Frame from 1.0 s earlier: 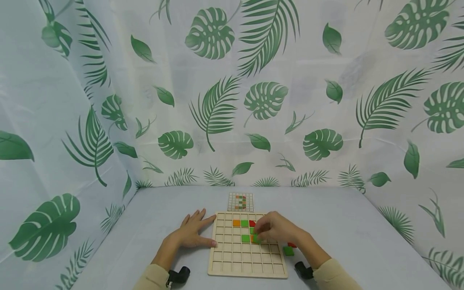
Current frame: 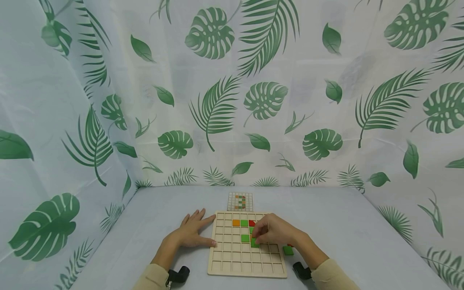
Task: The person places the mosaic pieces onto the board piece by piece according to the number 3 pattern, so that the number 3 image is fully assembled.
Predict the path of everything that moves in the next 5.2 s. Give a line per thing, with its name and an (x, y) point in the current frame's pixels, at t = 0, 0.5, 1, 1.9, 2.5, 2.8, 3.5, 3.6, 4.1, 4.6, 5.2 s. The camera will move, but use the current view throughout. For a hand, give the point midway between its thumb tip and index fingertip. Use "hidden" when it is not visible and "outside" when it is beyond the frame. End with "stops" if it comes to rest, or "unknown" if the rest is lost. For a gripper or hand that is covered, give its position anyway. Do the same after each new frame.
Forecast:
right hand: (261, 241) (262, 244) (262, 245) (262, 247) (262, 247) (263, 247) (264, 242) (266, 240) (274, 234) (283, 235) (292, 238)

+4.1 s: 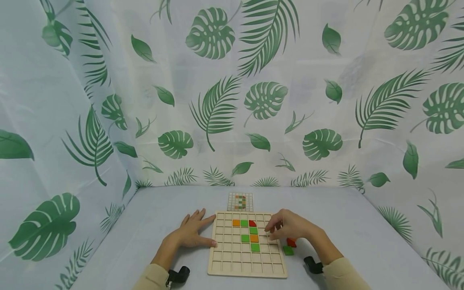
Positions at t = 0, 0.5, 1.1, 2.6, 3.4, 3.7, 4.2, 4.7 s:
red quarter-circle mosaic tile: (291, 243) (291, 243) (291, 243) (289, 240) (283, 240) (283, 239) (276, 230) (272, 230)
right hand: (274, 234) (283, 235) (292, 239) (296, 241) (291, 241) (290, 240) (282, 231) (279, 230)

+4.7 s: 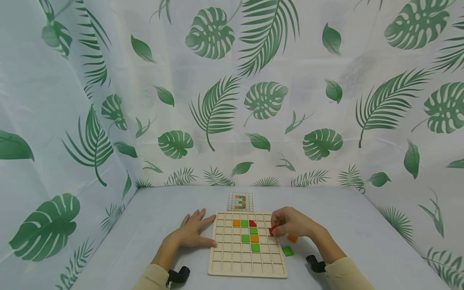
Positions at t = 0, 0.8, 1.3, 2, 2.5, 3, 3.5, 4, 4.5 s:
red quarter-circle mosaic tile: (272, 230) (267, 236) (264, 239) (257, 245) (255, 250) (256, 254) stops
right hand: (279, 230) (272, 233) (269, 236) (264, 244) (263, 249) (263, 254) stops

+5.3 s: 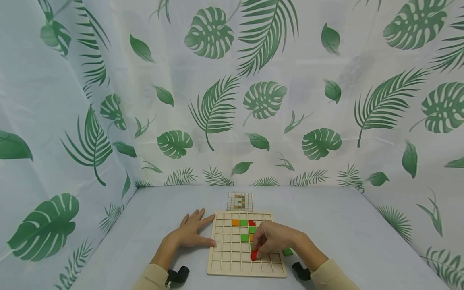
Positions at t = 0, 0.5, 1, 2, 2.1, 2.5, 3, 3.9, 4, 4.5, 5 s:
right hand: (263, 254) (264, 254) (263, 254) (264, 239) (265, 236) (273, 234) (279, 239) (290, 247) stops

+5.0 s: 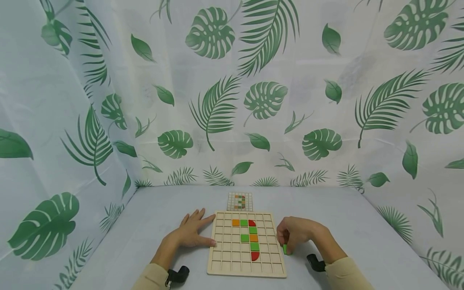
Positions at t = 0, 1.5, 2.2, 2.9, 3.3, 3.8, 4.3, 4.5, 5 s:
green square mosaic tile: (285, 249) (279, 234) (268, 231) (258, 230) (253, 229) (251, 230) (248, 236) (247, 240) (246, 248)
right hand: (292, 249) (284, 233) (273, 227) (264, 227) (260, 226) (258, 227) (254, 232) (253, 237) (252, 244)

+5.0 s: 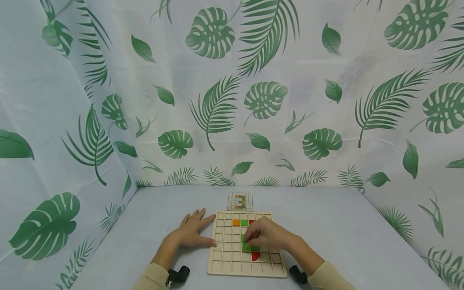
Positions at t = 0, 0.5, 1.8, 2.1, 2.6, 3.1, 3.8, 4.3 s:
green square mosaic tile: (246, 247) (246, 251) (246, 256) stops
right hand: (253, 244) (252, 248) (252, 254) (253, 256) (253, 257) (252, 255) (259, 233) (268, 227)

